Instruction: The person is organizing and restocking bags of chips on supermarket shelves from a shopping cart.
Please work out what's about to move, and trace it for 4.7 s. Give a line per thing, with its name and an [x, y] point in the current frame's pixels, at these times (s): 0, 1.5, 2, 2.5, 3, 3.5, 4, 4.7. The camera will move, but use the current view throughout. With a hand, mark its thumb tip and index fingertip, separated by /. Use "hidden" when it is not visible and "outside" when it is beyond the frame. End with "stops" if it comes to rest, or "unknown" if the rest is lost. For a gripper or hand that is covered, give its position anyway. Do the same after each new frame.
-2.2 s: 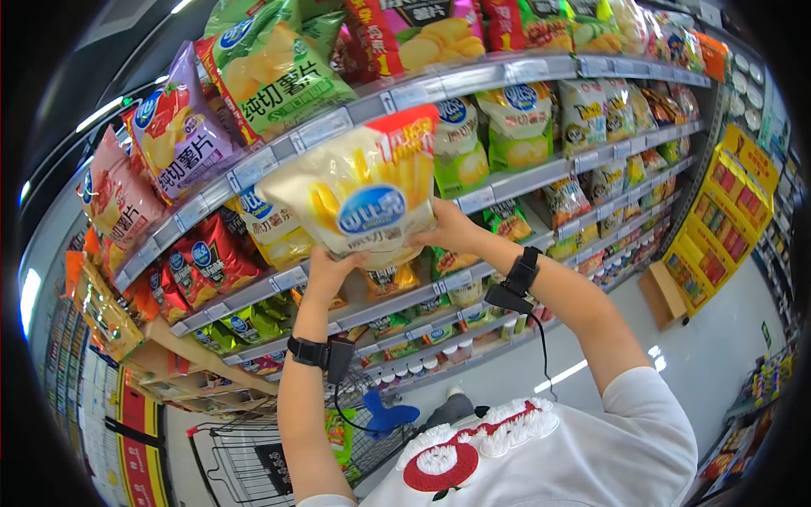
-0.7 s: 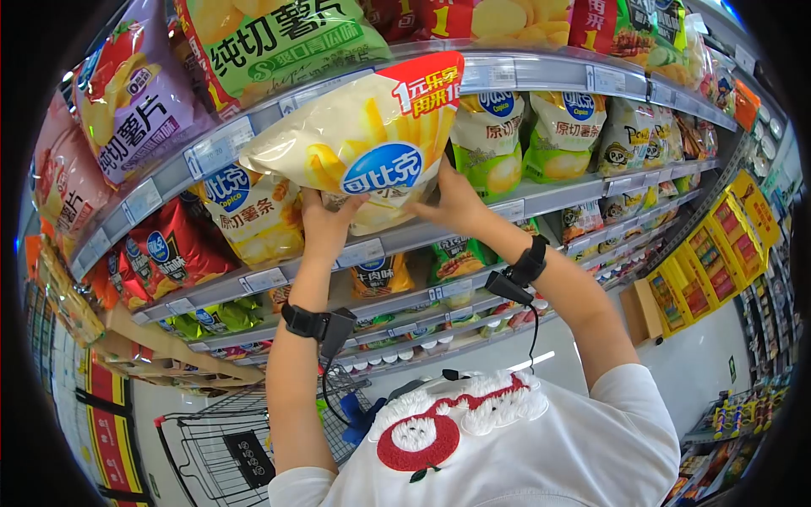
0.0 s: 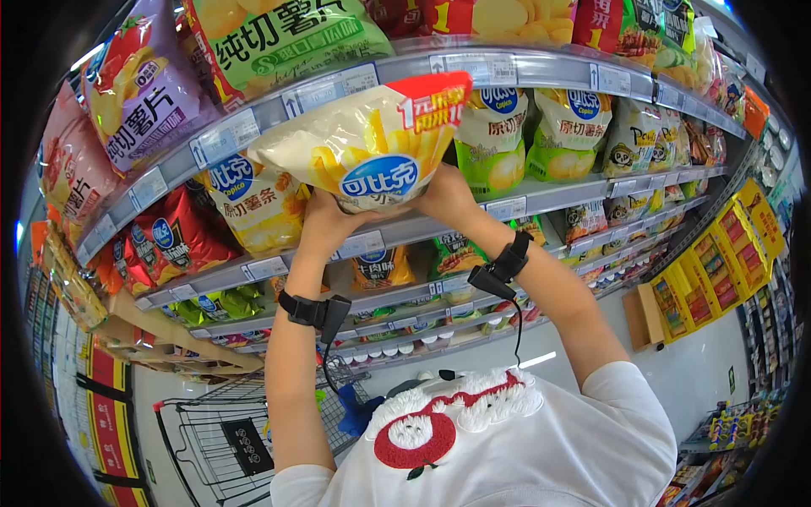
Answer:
cream Copico fries bag: [370, 150] [375, 158] [372, 161] [379, 162] [375, 156] [375, 155] [369, 169] [369, 169]
left hand: [375, 216]/[339, 174] [300, 110]/[308, 100] [296, 115]/[293, 107] [376, 167]/[340, 124] [373, 157]/[339, 114] [377, 159]/[338, 121] [411, 383]/[399, 359] [280, 467]/[274, 463]
right hand: [404, 196]/[408, 163] [418, 79]/[422, 72] [411, 84]/[425, 84] [384, 156]/[395, 105] [379, 150]/[386, 102] [395, 166]/[398, 118] [475, 361]/[478, 348] [325, 448]/[326, 449]

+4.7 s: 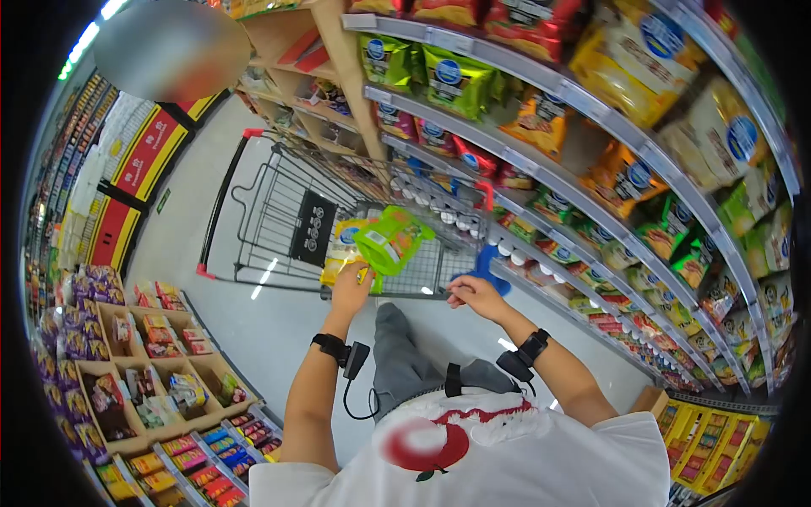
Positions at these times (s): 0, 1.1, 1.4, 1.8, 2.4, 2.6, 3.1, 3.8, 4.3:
yellow Copico fries bag: [345, 250] [352, 247] [348, 265] [353, 367] [241, 411] [223, 388] [231, 396] [302, 488] [332, 491]
left hand: [371, 275]/[365, 267] [331, 250]/[331, 263] [315, 265]/[311, 278] [288, 394]/[310, 386] [166, 434]/[158, 393] [161, 416]/[170, 384] [176, 425]/[183, 389] [226, 479]/[249, 461] [248, 486]/[275, 471]
right hand: [454, 290]/[448, 291] [341, 244]/[347, 252] [345, 238]/[349, 246] [321, 458]/[337, 458] [240, 500]/outside [221, 481]/[220, 486] [210, 469]/[224, 483] outside outside

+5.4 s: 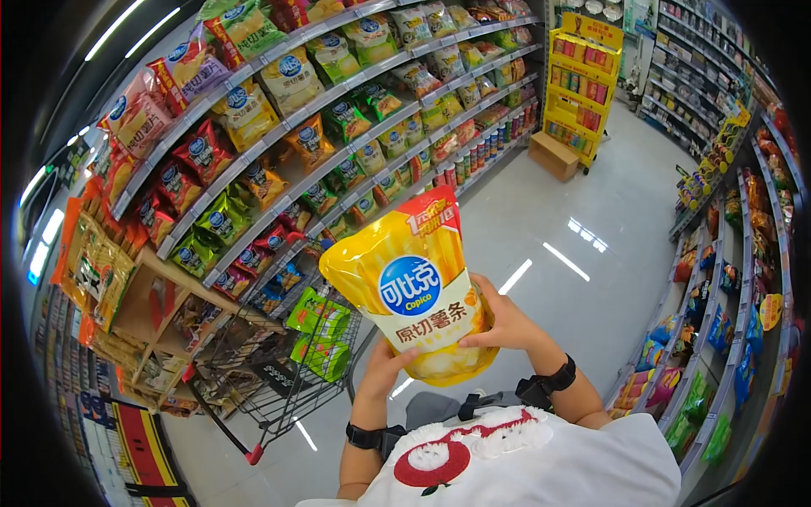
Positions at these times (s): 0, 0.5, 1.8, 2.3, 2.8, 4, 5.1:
cream Copico fries bag: [293, 81] [293, 81] [290, 83] [306, 74] [306, 70] stops
yellow Copico fries bag: [413, 292] [408, 221] [368, 93] [359, 93] [348, 96] [376, 84] [288, 77]
left hand: [417, 352]/[410, 322] [399, 258]/[391, 242] [280, 89]/[265, 93] [299, 78]/[290, 78] [266, 75]/[273, 75] [282, 80]/[280, 83] [290, 95]/[270, 89]
right hand: [462, 343]/[464, 275] [428, 240]/[425, 217] [386, 90]/[375, 89] [378, 89]/[364, 91] [366, 91]/[353, 92] [390, 85]/[384, 81] [295, 105]/[297, 90]

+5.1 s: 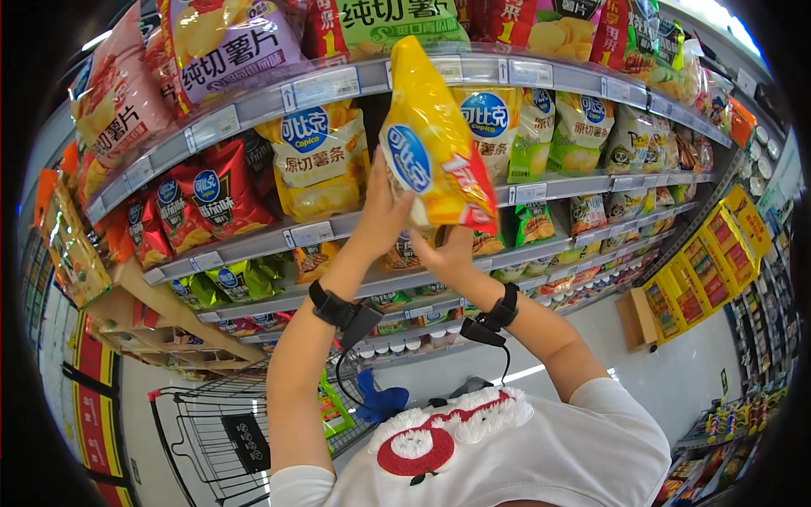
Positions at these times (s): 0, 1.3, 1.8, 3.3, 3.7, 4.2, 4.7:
yellow Copico fries bag: [431, 146] [396, 161] [393, 161] [383, 131] [377, 116] hidden hidden
left hand: [416, 195]/[381, 148] [373, 106]/[385, 110] [383, 155]/[365, 123] [385, 184]/[353, 140] [392, 206]/[374, 170] [398, 212]/[379, 173] [371, 128]/[377, 130]
right hand: [416, 225]/[437, 195] [403, 189]/[457, 127] [399, 130]/[394, 124] [379, 183]/[400, 119] [378, 149]/[396, 114] [369, 111]/[391, 90] [368, 113]/[379, 105]

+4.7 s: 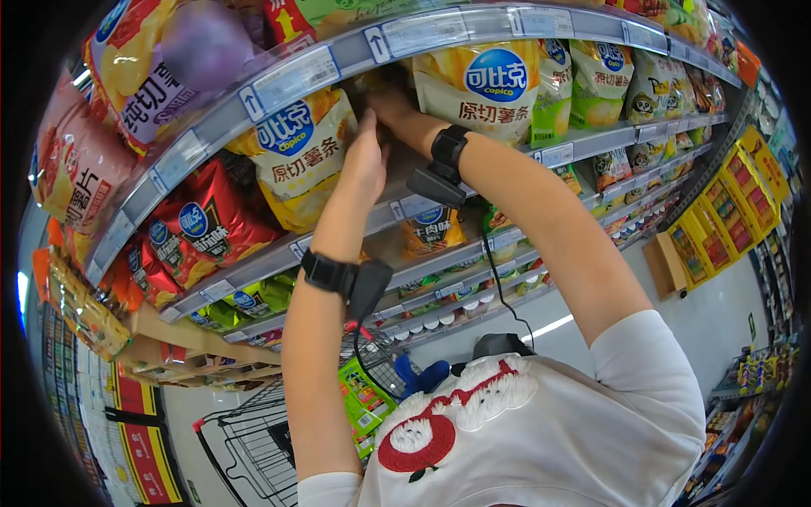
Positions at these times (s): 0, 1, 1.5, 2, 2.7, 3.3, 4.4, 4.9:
left hand: [364, 112]/[371, 112] [359, 100]/[384, 94] [401, 122]/[406, 122] [483, 308]/[446, 253] unknown
right hand: [356, 94]/[368, 82] [366, 88]/[350, 97] [406, 106]/[381, 126] [475, 271]/[427, 255] [467, 436]/[456, 430] [330, 453]/[332, 451] [364, 394]/[378, 394] [347, 384]/[362, 392]

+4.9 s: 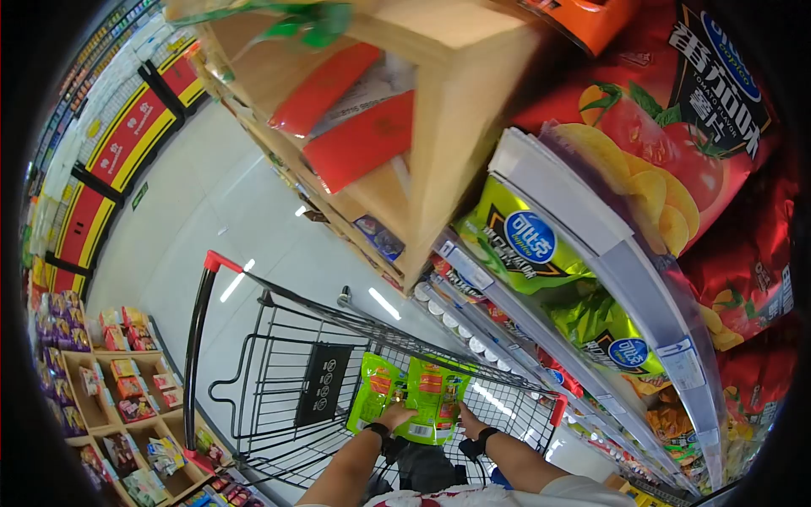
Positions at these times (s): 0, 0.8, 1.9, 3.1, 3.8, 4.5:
green Copico fries bag: [432, 402] outside hidden hidden hidden hidden
left hand: [418, 413]/[409, 411] outside unknown
right hand: [458, 398]/[451, 406] outside unknown

